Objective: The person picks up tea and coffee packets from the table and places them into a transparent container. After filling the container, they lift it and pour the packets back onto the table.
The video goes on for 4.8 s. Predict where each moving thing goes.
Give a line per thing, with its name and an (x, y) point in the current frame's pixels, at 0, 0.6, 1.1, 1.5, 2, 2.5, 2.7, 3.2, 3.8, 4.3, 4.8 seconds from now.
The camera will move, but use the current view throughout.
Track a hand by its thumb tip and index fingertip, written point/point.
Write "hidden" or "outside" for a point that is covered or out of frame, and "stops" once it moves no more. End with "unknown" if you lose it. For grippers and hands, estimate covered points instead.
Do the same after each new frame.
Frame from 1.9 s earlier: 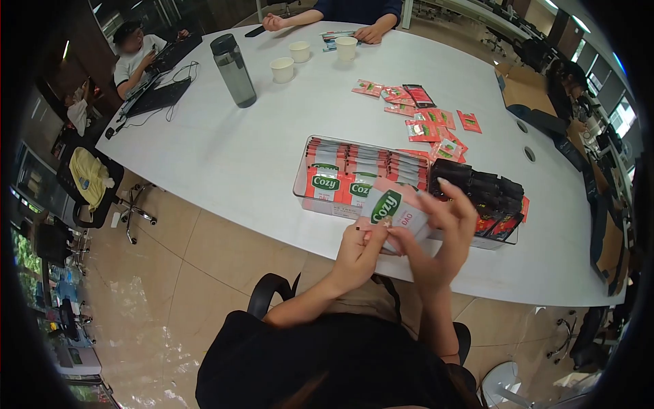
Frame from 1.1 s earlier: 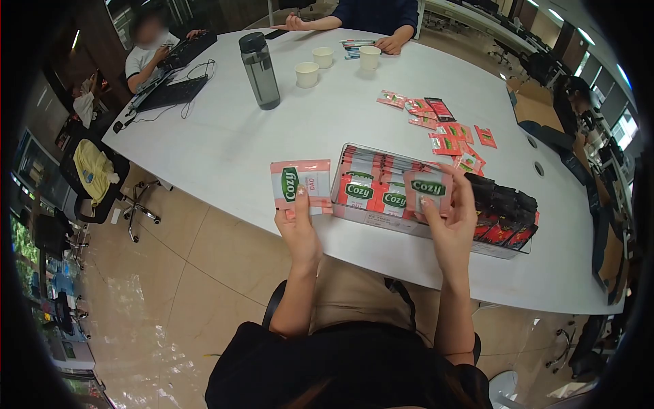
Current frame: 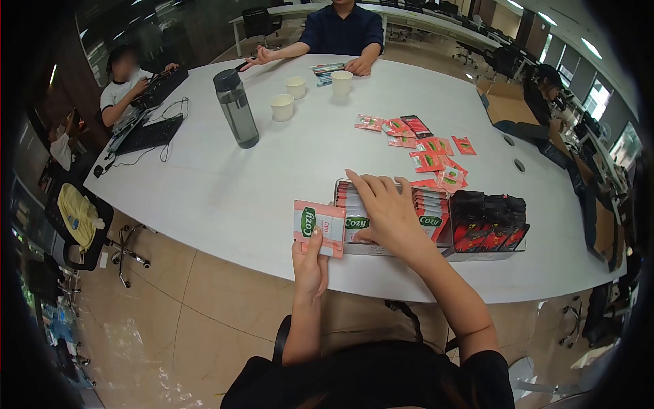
pink Cozy tea packet: (319, 226) (324, 227) (362, 251) (439, 225) (483, 220) (474, 212) (475, 210) (470, 193) (434, 224) (430, 231) (427, 231)
pink Cozy tea packet: hidden hidden (338, 267) (343, 243) (306, 227) (309, 228) (305, 228) (305, 248) (323, 225) (322, 233) (366, 231)
left hand: (314, 229)/(319, 218) (323, 230)/(324, 220) (363, 262)/(348, 243) (349, 249)/(336, 236) (306, 234)/(295, 221) (306, 232)/(290, 224) (303, 230)/(282, 220) (289, 244)/(295, 219) (315, 217)/(322, 175) (310, 220)/(333, 192) (354, 211)/(360, 205)
right hand: (362, 233)/(353, 173) (361, 227)/(356, 173) (386, 250)/(382, 229) (450, 230)/(455, 203) (486, 232)/(493, 221) (485, 220)/(488, 206) (487, 218)/(489, 205) (477, 221)/(481, 192) (451, 220)/(455, 218) (445, 226)/(447, 207) (435, 227)/(436, 194)

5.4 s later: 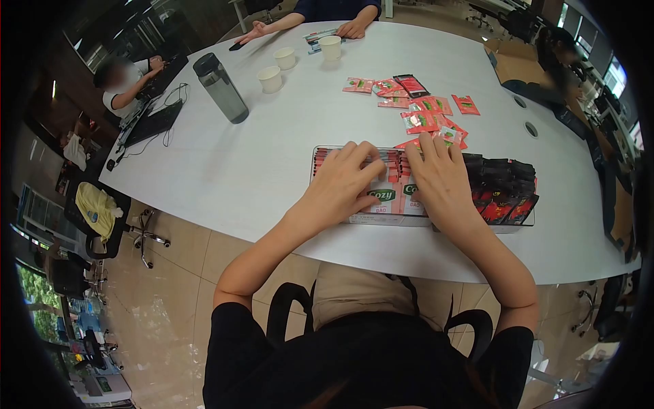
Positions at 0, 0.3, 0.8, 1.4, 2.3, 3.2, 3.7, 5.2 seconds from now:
clear container of pink and red tea packets: (380, 186) (380, 186) (380, 186) (380, 186) (380, 186) (378, 186) (386, 186) (408, 190)
clear container of black coffee packets: (497, 191) (497, 191) (497, 191) (497, 191) (497, 191) (487, 202) (497, 203) (512, 195)
left hand: (374, 202)/(377, 177) (373, 201)/(389, 154) (359, 197)/(380, 154) (375, 203)/(378, 157) (380, 271)/(426, 194) (314, 186)/(302, 161) (330, 199)/(322, 163) (374, 133)/(380, 130)
right hand: (428, 180)/(414, 151) (420, 180)/(409, 154) (415, 170)/(411, 157) (423, 180)/(415, 159) unknown

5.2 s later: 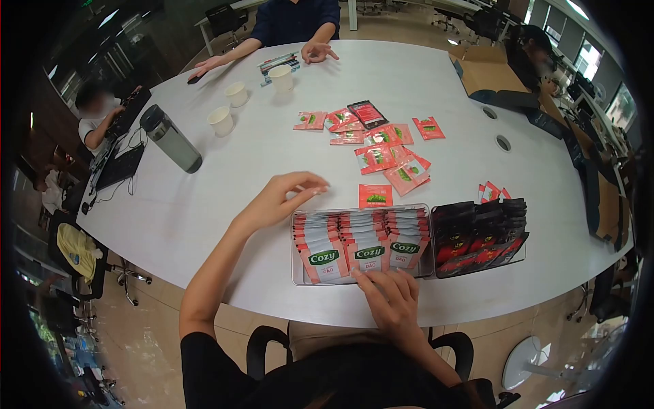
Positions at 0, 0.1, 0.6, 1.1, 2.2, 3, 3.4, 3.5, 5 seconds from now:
red Cozy tea packet: (375, 158) (375, 158) (378, 170) (376, 152) (383, 129) (343, 289) (359, 254) (347, 252) hidden
red Cozy tea packet: hidden hidden hidden hidden hidden (325, 309) (265, 258) (266, 255) (311, 285)
red Cozy tea packet: hidden hidden hidden hidden hidden hidden (259, 287) (261, 285) (307, 317)
left hand: (316, 190)/(325, 183) (342, 187)/(353, 171) (378, 187)/(387, 154) (378, 167)/(376, 137) (385, 137)/(377, 116) (322, 316)/(319, 324) (269, 279)/(257, 274) (269, 278)/(256, 270) (297, 308)/(303, 309)
right hand: (371, 292)/(361, 274) (373, 293)/(360, 272) (371, 292)/(362, 274) (371, 289)/(361, 276) (370, 290)/(361, 273) (351, 267)/(338, 239) (373, 242)/(371, 215) (363, 241)/(356, 222) (298, 286)/(281, 249)

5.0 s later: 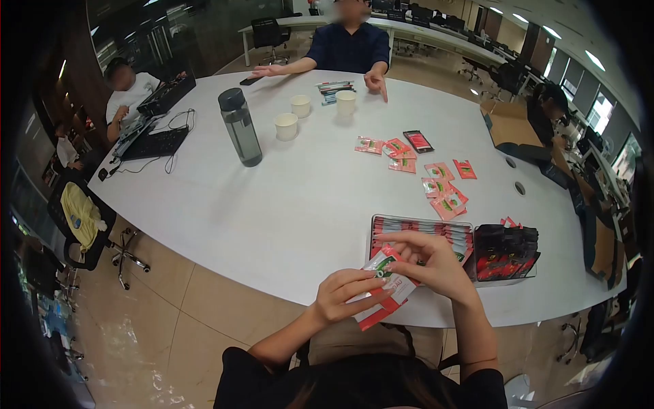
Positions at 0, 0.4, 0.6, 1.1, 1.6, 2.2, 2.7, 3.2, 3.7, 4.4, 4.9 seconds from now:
red Cozy tea packet: (388, 276) (444, 245) (430, 260) (423, 265) stops
red Cozy tea packet: (372, 310) (340, 255) (345, 251) (344, 248) (401, 284) (453, 263) stops
left hand: (373, 296)/(388, 293) (342, 262)/(332, 237) (343, 257)/(326, 231) (345, 258)/(327, 241) (382, 291)/(404, 290) (470, 337)/(512, 388) (479, 370)/outside (380, 190)/(382, 185) (410, 176)/(414, 156) (420, 164)/(428, 158) (435, 199)/(445, 179)
right hand: (391, 270)/(381, 237) (455, 243)/(451, 228) (446, 251)/(443, 242) (432, 268)/(438, 255) (426, 272)/(419, 255) (461, 269)/(462, 257) (451, 266)/(453, 247) (418, 295)/(424, 276) (423, 312)/(425, 302) stops

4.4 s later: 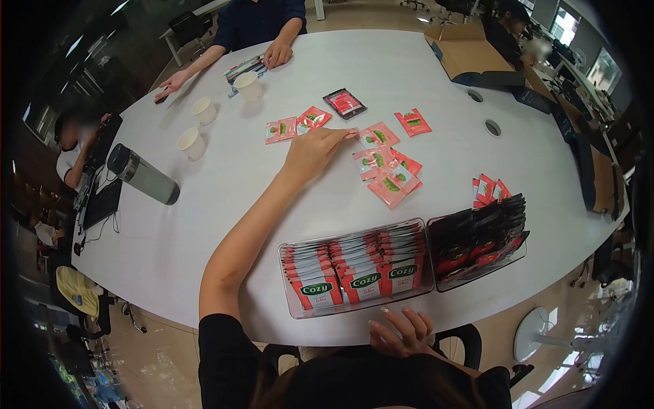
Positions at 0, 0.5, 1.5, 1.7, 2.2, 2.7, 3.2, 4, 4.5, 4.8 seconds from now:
pink Cozy tea packet: hidden hidden (275, 177) (273, 297) (373, 282) (339, 268) (330, 277) (332, 283) stops
pink Cozy tea packet: hidden hidden (257, 200) (253, 292) (282, 314) (264, 266) (277, 274) (369, 241) (388, 259) (380, 273)
pink Cozy tea packet: hidden hidden hidden hidden hidden (235, 273) (249, 267) (267, 283) stops
left hand: (340, 142)/(349, 133) (373, 182)/(381, 152) (250, 212)/(255, 200) (263, 313)/(245, 282) (273, 334)/(259, 319) (236, 296)/(232, 283) (246, 299)/(220, 287) (251, 310)/(223, 306) (243, 301)/(231, 295) (243, 300)/(215, 291)
right hand: (374, 332)/(371, 322) (374, 332)/(372, 323) (380, 333)/(379, 327) (364, 344)/(367, 346) (362, 317)/(368, 310) (332, 301)/(307, 276) (301, 302)/(274, 279) (353, 286)/(358, 272) (377, 284)/(372, 258) (361, 295)/(339, 276)

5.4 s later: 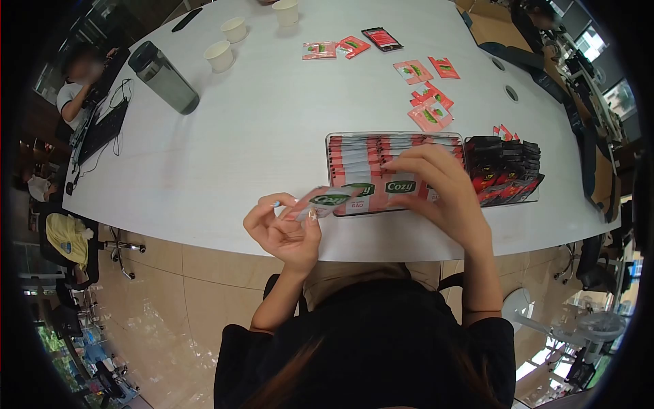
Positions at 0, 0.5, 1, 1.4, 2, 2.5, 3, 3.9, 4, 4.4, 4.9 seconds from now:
pink Cozy tea packet: (321, 201) (438, 185) (434, 191) (450, 192) (450, 192) (450, 192) (450, 192) (450, 192) (450, 192) hidden hidden
bunch of red Cozy tea packets: (505, 133) (505, 133) (505, 133) (505, 133) (505, 133) (505, 133) (509, 139) (515, 80) (520, 81) (455, 165) (396, 184)
left hand: (313, 213)/(268, 203) (359, 214)/(346, 198) (365, 212)/(347, 173) (373, 211)/(349, 170) (399, 207)/(378, 161) (394, 199)/(367, 154) (378, 188)/(361, 159) (369, 186)/(355, 162) (374, 195)/(353, 170) (419, 191)/(428, 170) (375, 189)/(368, 176)
right hand: (397, 202)/(396, 168) (458, 192)/(460, 177) (444, 172)/(416, 116) (447, 197)/(454, 157) (411, 220)/(416, 198) (549, 130)/(556, 119) (514, 153)/(510, 135) (524, 94)/(527, 92) (534, 99)/(536, 93) (466, 181)/(469, 164) (464, 191)/(470, 179)

